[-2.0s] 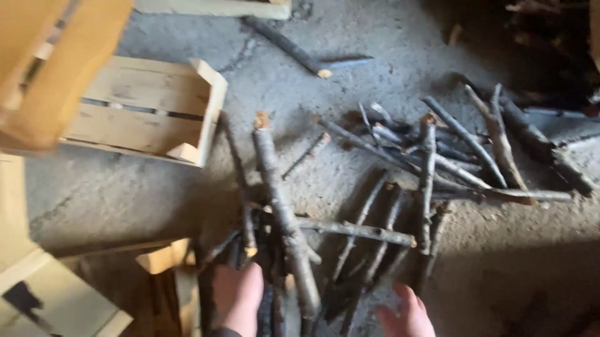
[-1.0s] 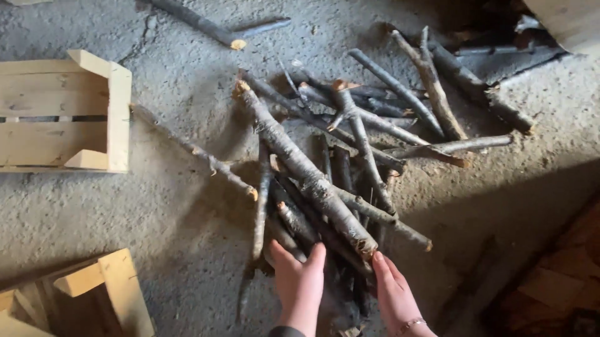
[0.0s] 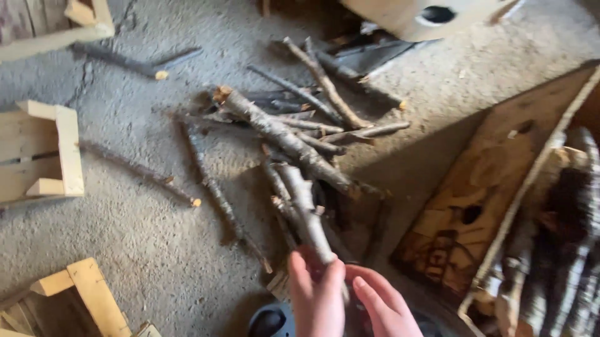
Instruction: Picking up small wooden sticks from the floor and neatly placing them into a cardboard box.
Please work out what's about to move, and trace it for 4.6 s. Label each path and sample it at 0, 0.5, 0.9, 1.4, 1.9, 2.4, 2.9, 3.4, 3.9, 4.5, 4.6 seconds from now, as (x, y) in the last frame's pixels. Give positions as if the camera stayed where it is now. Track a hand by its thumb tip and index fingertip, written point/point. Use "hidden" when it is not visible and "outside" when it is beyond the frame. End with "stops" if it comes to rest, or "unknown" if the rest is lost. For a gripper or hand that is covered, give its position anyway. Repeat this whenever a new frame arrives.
smooth pale grey stick: (307, 213) outside outside outside outside stops
lichen-covered stick with side stub: (286, 211) (286, 211) (286, 211) (286, 211) (286, 211) (290, 205) (301, 221) (386, 242) (594, 253) outside outside
slim grey stick with bent tip: hidden (332, 217) (332, 217) (332, 217) (332, 217) (320, 205) (323, 200) (504, 219) outside outside outside
left hand: (335, 261)/(323, 257) (591, 295)/(551, 249) outside outside (348, 260)/(342, 252) (315, 234)/(291, 231) (321, 228)/(299, 235) (395, 258)/(393, 258) (588, 318)/(564, 314) outside outside
right hand: (355, 283)/(342, 272) (529, 307)/(530, 289) outside outside (382, 281)/(372, 265) (340, 244)/(341, 232) (336, 254)/(335, 245) (434, 321)/(431, 301) outside outside outside

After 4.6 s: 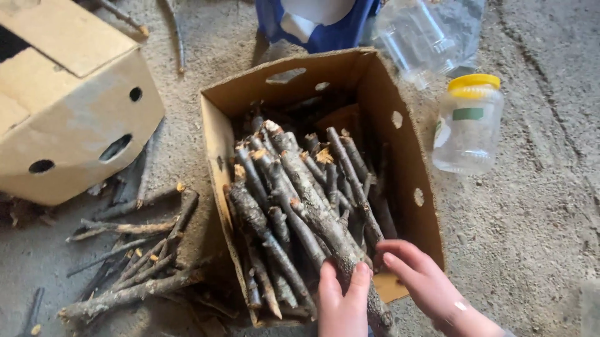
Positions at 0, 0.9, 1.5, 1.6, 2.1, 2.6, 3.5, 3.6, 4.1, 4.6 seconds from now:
lichen-covered stick with side stub: (333, 234) (373, 186) (388, 192) (388, 192) (388, 192) (388, 192) (388, 192) (388, 192) (388, 192) hidden
thick forked branch: (131, 295) (131, 295) (131, 295) (131, 295) (131, 295) (137, 286) (148, 297) (143, 304) (169, 288) (361, 179)
left hand: (362, 265)/(353, 259) (390, 237)/(374, 225) (337, 260)/(340, 245) (301, 269)/(304, 256) (161, 318)/(168, 309) (166, 307)/(169, 297) (166, 323)/(175, 323) (163, 336)/(169, 334) outside (341, 271)/(342, 280)
right hand: (387, 259)/(377, 248) (383, 239)/(391, 214) (360, 246)/(357, 225) (330, 265)/(326, 247) (215, 318)/(214, 307) (214, 292)/(219, 269) (205, 302)/(204, 286) (197, 312)/(194, 290) (234, 295)/(239, 266) (383, 252)/(374, 228)

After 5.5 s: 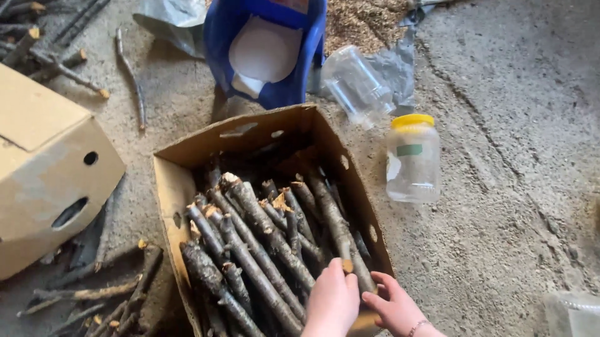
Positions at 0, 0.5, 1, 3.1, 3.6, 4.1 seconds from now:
thick forked branch: (336, 225) (329, 206) stops
flat split piece of wood: hidden hidden outside outside outside (329, 297)
short knobby grey stick: outside outside outside outside outside (293, 287)
left hand: (348, 277)/(347, 276) (296, 335)/(306, 329) outside outside unknown
right hand: (365, 295)/(370, 275) outside outside outside unknown

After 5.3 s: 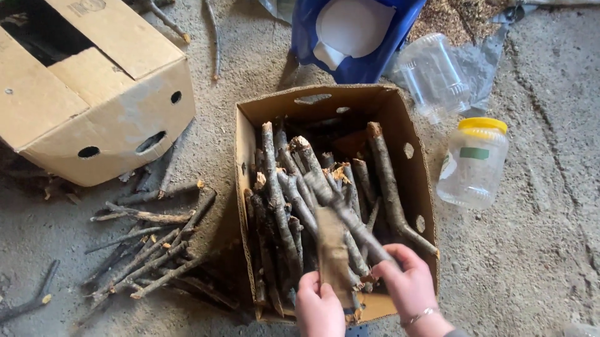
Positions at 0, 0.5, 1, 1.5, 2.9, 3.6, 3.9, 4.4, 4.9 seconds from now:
flat split piece of wood: (334, 257) (332, 242) stops
short knobby grey stick: (354, 223) (376, 222) stops
curved grey-green stick: (178, 272) (178, 272) (178, 272) (178, 272) (180, 273) (166, 256) (226, 229) (303, 207) (290, 220)
left hand: (322, 289)/(324, 276) (325, 271)/(325, 261) (293, 280)/(298, 277) (213, 307)/(219, 304) (177, 291)/(180, 297) (191, 280)/(200, 274) (243, 274)/(251, 268) (311, 259)/(318, 246) (272, 282)/(280, 277)
right hand: (377, 271)/(376, 258) (386, 260)/(396, 240) unknown

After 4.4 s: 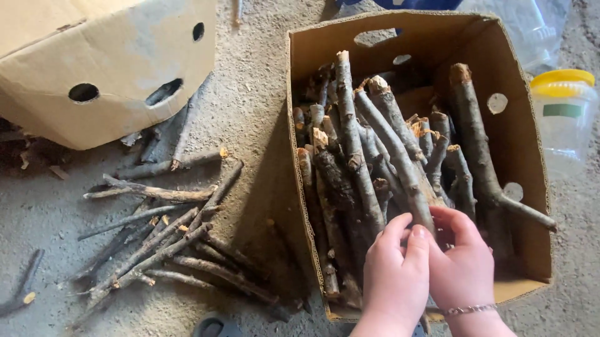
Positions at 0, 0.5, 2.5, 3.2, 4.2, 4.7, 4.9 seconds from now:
curved grey-green stick: (398, 161) (408, 193) stops
thick reddish-brown stick: (230, 278) (230, 278) (287, 237) (411, 180) (392, 185) stops
left hand: (418, 230)/(410, 216) (366, 262)/(371, 256) (302, 265)/(297, 258) (426, 230)/(406, 201) (205, 295)/(212, 284) (224, 268)/(223, 259) (224, 263)/(220, 261)
right hand: (421, 234)/(425, 215) (384, 274)/(386, 250) (343, 330)/(340, 315) (442, 273)/(439, 257) (252, 298)/(247, 286) (261, 265)/(264, 242) (258, 264)/(261, 249)

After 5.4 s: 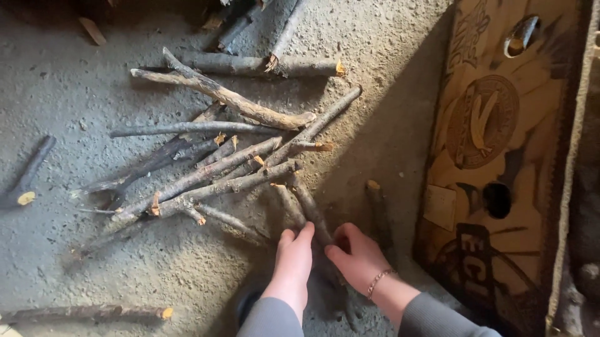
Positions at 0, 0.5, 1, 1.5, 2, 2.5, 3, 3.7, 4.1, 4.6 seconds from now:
thin dark stick with orange tip: (307, 234) (340, 237) outside outside outside outside outside hidden hidden hidden
short brown mottled stick: (319, 225) (361, 230) outside outside outside outside outside outside hidden hidden
left hand: (311, 224)/(290, 229) (349, 230)/(353, 255) outside outside outside outside outside outside (185, 334)/(199, 328) (243, 264)/(246, 261)
right hand: (328, 249)/(333, 242) (373, 278)/(369, 258) outside outside outside outside outside outside/(393, 330) (383, 311)/(380, 298) (363, 240)/(369, 247)

